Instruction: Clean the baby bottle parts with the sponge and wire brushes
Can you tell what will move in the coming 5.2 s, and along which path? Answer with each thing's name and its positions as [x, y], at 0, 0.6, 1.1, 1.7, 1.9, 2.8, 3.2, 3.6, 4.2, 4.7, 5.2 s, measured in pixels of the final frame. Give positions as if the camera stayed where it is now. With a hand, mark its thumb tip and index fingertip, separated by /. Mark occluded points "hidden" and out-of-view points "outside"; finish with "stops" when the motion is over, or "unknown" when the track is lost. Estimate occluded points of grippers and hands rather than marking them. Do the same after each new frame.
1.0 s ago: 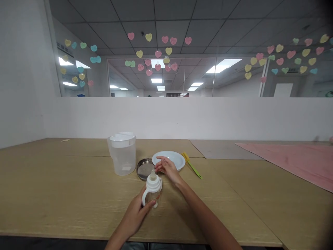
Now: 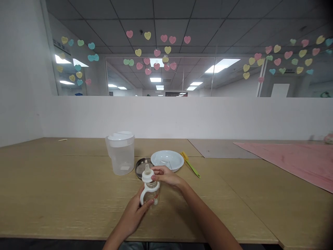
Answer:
clear silicone nipple: [147, 168] [171, 146] [183, 145] [168, 153] [168, 158] [174, 156] [172, 159] stops
white screw collar ring: [148, 176] [167, 151] [179, 147] [171, 156] [171, 160] [174, 157] [172, 159] stops
right hand: [152, 179]/[146, 172] [170, 153]/[168, 152] [181, 150]/[179, 149] [169, 155]/[171, 154] [167, 160]/[170, 158] [170, 158]/[175, 155] [168, 160]/[173, 158] [169, 160]/[170, 156] [171, 160]/[175, 155] [170, 162]/[173, 158] [168, 160]/[173, 159]

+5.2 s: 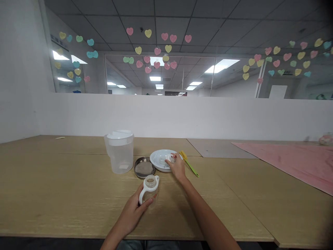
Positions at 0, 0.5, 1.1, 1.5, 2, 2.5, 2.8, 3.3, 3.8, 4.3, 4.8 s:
white screw collar ring: [171, 158] [172, 158] [172, 158] [172, 159] [172, 158] [172, 157] [172, 157] [165, 164] stops

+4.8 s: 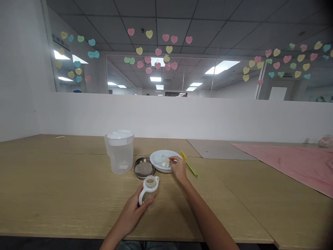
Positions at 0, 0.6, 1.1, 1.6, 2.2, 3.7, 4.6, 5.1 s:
clear silicone nipple: [173, 161] [171, 160] [175, 154] [177, 156] [174, 154] [175, 158] [177, 156] [176, 159]
right hand: [171, 161]/[168, 159] [171, 159]/[167, 157] [176, 156]/[175, 155] [177, 157]/[175, 157] [175, 156]/[173, 153] [174, 159]/[175, 159] [176, 157]/[176, 156] [175, 159]/[178, 157]

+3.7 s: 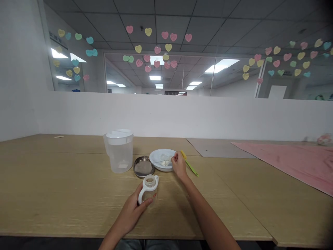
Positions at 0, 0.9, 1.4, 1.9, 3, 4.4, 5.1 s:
clear baby bottle with white handles: [149, 189] [149, 189] [149, 189] [149, 189] [140, 191] stops
clear silicone nipple: [175, 157] [176, 155] [175, 158] [173, 159] [123, 236] [117, 227] [117, 223]
left hand: [152, 197]/[150, 179] [152, 197]/[150, 180] [151, 197]/[150, 179] [151, 197]/[150, 181] [118, 219]/[129, 215] [111, 229]/[119, 227] [108, 217]/[115, 215]
right hand: [174, 158]/[174, 158] [175, 155]/[176, 154] [174, 158]/[177, 156] [171, 157]/[174, 156] [130, 221]/[150, 221] [125, 234]/[119, 234] [129, 224]/[126, 223]

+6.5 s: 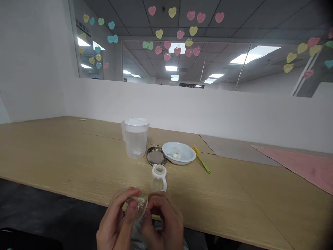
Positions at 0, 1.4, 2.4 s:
clear baby bottle with white handles: [159, 179] [160, 180] [162, 151]
left hand: [136, 200]/[136, 194] [160, 177]/[158, 165] [167, 150]/[158, 143]
right hand: [147, 211]/[144, 217] [192, 153]/[191, 154] [192, 154]/[190, 156]

